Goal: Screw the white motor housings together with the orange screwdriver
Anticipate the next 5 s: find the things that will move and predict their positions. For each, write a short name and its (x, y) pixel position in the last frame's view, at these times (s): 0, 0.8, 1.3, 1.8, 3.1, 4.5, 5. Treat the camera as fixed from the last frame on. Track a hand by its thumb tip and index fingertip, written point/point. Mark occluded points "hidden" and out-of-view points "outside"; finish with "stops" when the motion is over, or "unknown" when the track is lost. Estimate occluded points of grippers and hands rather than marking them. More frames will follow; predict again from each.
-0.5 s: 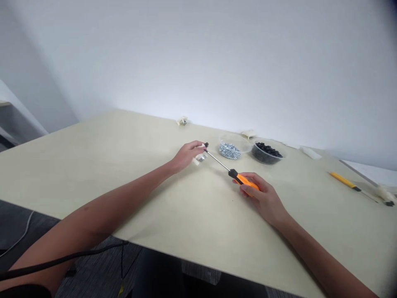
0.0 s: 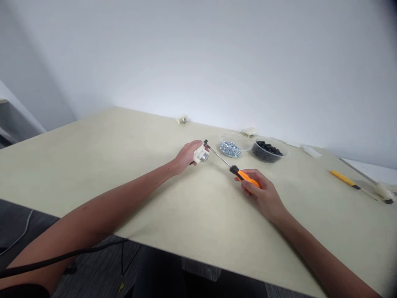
orange and black screwdriver: (239, 174) (238, 174) (238, 174) (237, 174) (247, 172) (244, 171) (248, 175)
white motor housing: (200, 154) (201, 155) (200, 155) (201, 156) (207, 159) (205, 162) (206, 163)
left hand: (204, 142)/(208, 150) (202, 143)/(209, 151) (202, 143)/(208, 151) (203, 144)/(205, 153) (209, 166)/(210, 159) (208, 167)/(208, 154) (208, 170)/(208, 151)
right hand: (241, 179)/(240, 174) (240, 180)/(238, 175) (241, 180)/(239, 175) (242, 180)/(239, 173) (252, 178)/(252, 173) (257, 179)/(258, 174) (258, 178)/(262, 191)

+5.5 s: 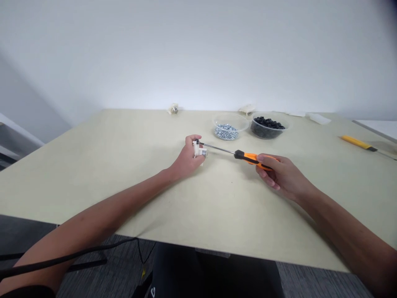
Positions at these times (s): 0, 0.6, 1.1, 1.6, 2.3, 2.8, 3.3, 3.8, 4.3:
orange and black screwdriver: (244, 156) (241, 162) (242, 158) (240, 157) (242, 158) (243, 160) (247, 157) (249, 150) (254, 149)
white motor housing: (200, 150) (201, 151) (199, 154) (198, 151) (199, 146) (199, 152) (200, 153) (203, 155) (207, 158)
left hand: (202, 158)/(201, 139) (203, 156)/(201, 139) (202, 153)/(203, 143) (201, 152)/(201, 139) (199, 156)/(201, 131) (203, 154)/(205, 145) (204, 156)/(206, 147) (206, 154)/(207, 145) (211, 159)/(210, 147)
right hand: (255, 156)/(265, 172) (249, 159)/(245, 163) (248, 163)/(250, 160) (248, 162)/(247, 160) (245, 166)/(245, 160) (247, 161)/(246, 164) (255, 157)/(256, 158) (265, 148)/(264, 149) (272, 143)/(272, 145)

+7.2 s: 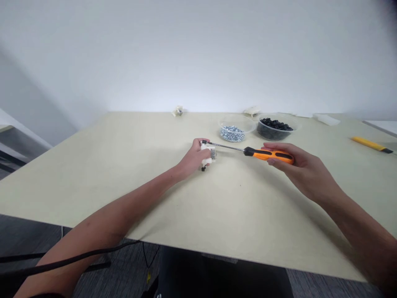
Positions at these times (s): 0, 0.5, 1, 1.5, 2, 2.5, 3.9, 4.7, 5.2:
left hand: (210, 154)/(209, 143) (210, 153)/(208, 143) (213, 157)/(213, 147) (212, 158)/(213, 148) (219, 158)/(215, 152) (217, 159)/(215, 152) (216, 161)/(214, 150) stops
right hand: (268, 157)/(265, 146) (263, 159)/(260, 168) (270, 152)/(266, 155) (276, 153)/(277, 149) (280, 145)/(279, 148) (279, 149)/(281, 146) (278, 150)/(279, 143) (281, 151)/(283, 142) (281, 150)/(281, 144)

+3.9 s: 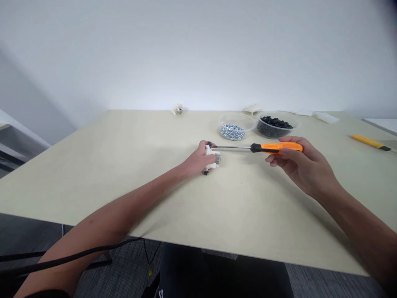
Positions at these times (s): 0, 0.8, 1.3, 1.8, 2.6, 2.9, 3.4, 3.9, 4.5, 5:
right hand: (279, 148)/(279, 141) (282, 148)/(284, 139) (282, 147)/(281, 142) (284, 145)/(285, 141) (285, 146)/(281, 142) (285, 149)/(285, 140) (283, 146)/(283, 144) (284, 150)/(289, 139) (281, 146)/(289, 147) (283, 145)/(291, 142)

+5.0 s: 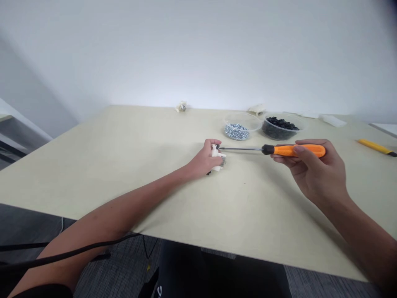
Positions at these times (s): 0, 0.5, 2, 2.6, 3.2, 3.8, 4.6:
orange and black screwdriver: (272, 150) (264, 154) hidden (261, 159) stops
white motor housing: (218, 157) (214, 153) (243, 149) stops
left hand: (222, 161)/(221, 145) (221, 150)/(215, 141) (229, 143)/(226, 149) (227, 145)/(229, 145) (224, 151)/(226, 150) (227, 151)/(225, 149) (227, 144)/(226, 147)
right hand: (292, 147)/(299, 144) (282, 146)/(286, 150) (245, 159)/(243, 138) stops

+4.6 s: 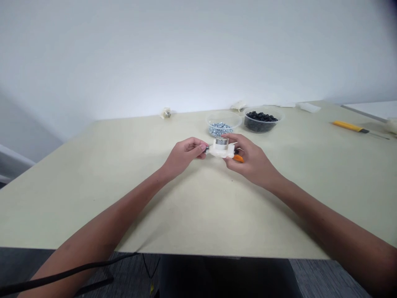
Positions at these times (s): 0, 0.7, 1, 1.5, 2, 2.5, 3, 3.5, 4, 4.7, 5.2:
white motor housing: (221, 148) (222, 147) (222, 147) (221, 148) (221, 148) (222, 146) (219, 150) (219, 148) (218, 148) (216, 150) (211, 153)
left hand: (206, 145)/(207, 148) (206, 144)/(208, 146) (204, 142)/(209, 146) (204, 142)/(209, 148) (206, 144)/(207, 151) (210, 148)/(209, 150) (208, 150)/(207, 153) (208, 149)/(207, 153) (207, 149)/(206, 153) (206, 151)/(205, 155) (203, 151)/(200, 156)
right hand: (226, 159)/(221, 138) (225, 157)/(222, 138) (225, 156)/(222, 137) (224, 157)/(221, 138) (224, 157)/(221, 138) (225, 156)/(223, 137) (220, 159)/(218, 141) (221, 158)/(220, 138) (220, 156)/(220, 138) (218, 159)/(219, 140) (215, 161)/(218, 142)

